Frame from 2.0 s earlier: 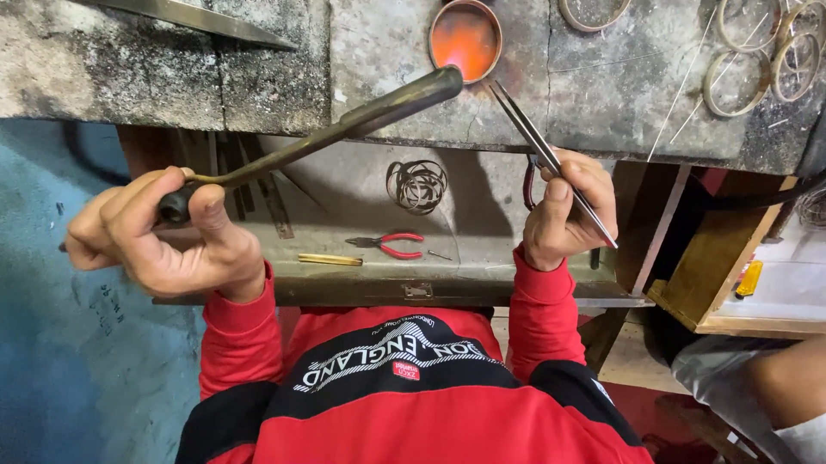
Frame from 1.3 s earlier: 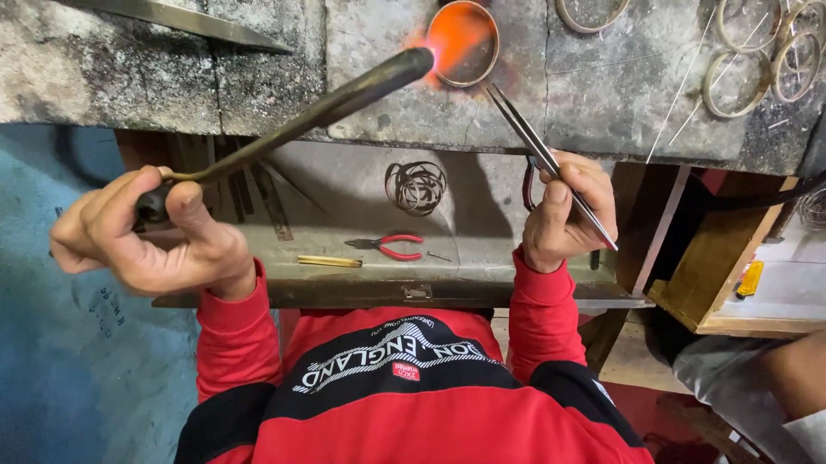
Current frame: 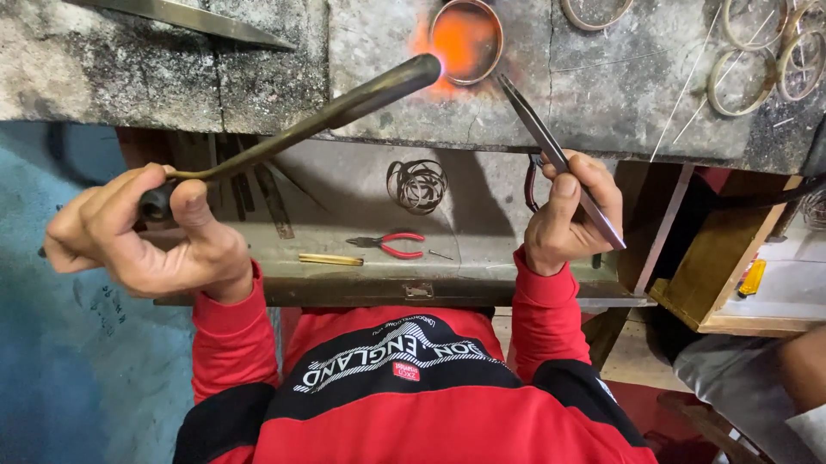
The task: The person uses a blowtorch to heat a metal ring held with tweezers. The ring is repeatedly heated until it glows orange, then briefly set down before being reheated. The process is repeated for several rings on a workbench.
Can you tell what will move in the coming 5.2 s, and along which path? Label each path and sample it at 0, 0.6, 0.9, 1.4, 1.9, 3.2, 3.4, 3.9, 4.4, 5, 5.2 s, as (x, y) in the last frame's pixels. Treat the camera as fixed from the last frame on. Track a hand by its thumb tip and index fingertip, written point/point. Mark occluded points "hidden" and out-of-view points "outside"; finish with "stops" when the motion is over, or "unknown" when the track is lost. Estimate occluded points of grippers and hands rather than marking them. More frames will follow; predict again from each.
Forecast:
brass blowtorch: (297, 133) (355, 90) (323, 55) (305, 116) (217, 83) (247, 91) (267, 96) (328, 135) (333, 126) (309, 139) (282, 125)
steel tweezers: (560, 160) (558, 161) (562, 157) (580, 142) (594, 118) (618, 48) (622, 157) (535, 173) (530, 176) (515, 171) (514, 171)
left hand: (187, 189)/(159, 174) (256, 132)/(222, 115) (207, 114)/(176, 102) (194, 169)/(163, 156) (105, 174)/(86, 157) (132, 176)/(118, 156) (160, 176)/(134, 156) (222, 187)/(185, 166) (224, 181)/(197, 163) (185, 199)/(168, 181) (172, 199)/(145, 183)
right hand: (570, 177)/(578, 164) (567, 180)/(576, 165) (569, 172)/(578, 159) (587, 153)/(594, 133) (587, 115)/(597, 91) (619, 58)/(609, 33) (588, 146)/(603, 128) (533, 186)/(541, 179) (526, 204)/(531, 185) (515, 186)/(516, 185) (517, 181)/(514, 184)

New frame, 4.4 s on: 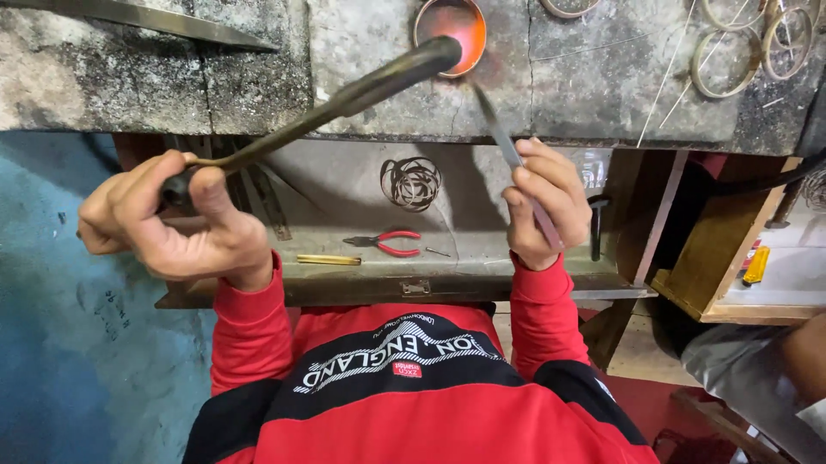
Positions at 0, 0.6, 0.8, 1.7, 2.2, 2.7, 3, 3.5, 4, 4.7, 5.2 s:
brass blowtorch: (314, 120) (290, 134) (264, 121) (290, 76) (272, 101) (287, 128) (307, 134) (333, 102) (334, 91) (321, 135) (283, 135)
steel tweezers: (516, 165) (501, 161) stops
left hand: (205, 175)/(181, 160) (167, 194)/(154, 178) (154, 194)/(132, 182) (178, 142)/(153, 127) (159, 162)/(132, 151) (170, 187)/(138, 172) (183, 190)/(159, 171) (221, 152)/(192, 135) (219, 140)/(194, 125) (199, 182)/(177, 165) (160, 189)/(137, 180)
right hand: (513, 193)/(518, 174) (502, 176)/(502, 174) stops

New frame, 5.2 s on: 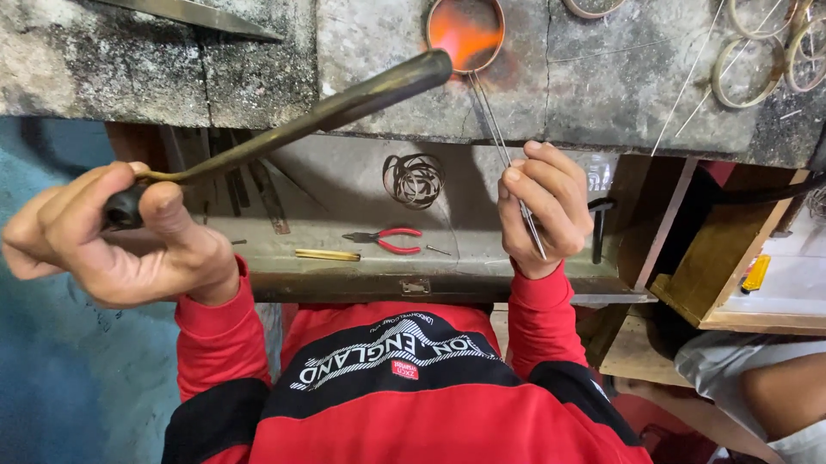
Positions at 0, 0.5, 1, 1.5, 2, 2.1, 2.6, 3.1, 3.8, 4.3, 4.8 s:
brass blowtorch: (287, 133) (311, 58) (329, 124) (270, 125) (250, 103) (257, 110) (296, 140) (260, 61) (279, 123) (326, 43) (352, 73)
left hand: (154, 189)/(130, 177) (188, 112)/(158, 95) (199, 168)/(170, 147) (135, 178)/(105, 164) (116, 162)/(80, 144) (116, 172)/(87, 154) (141, 184)/(125, 165) (130, 122)/(97, 106) (135, 171)/(101, 153) (206, 97)/(173, 82) (227, 113)/(194, 97)

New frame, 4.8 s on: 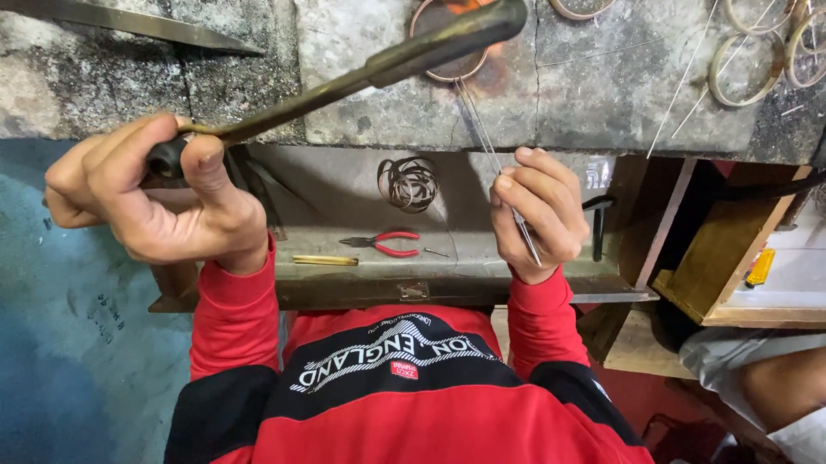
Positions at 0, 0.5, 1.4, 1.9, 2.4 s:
brass blowtorch: (330, 92) (311, 76) (265, 140) (311, 139) (259, 146)
left hand: (200, 142)/(170, 123) (188, 135)/(163, 118) (133, 202)/(109, 184) (174, 196)/(149, 169) (126, 217)/(104, 193)

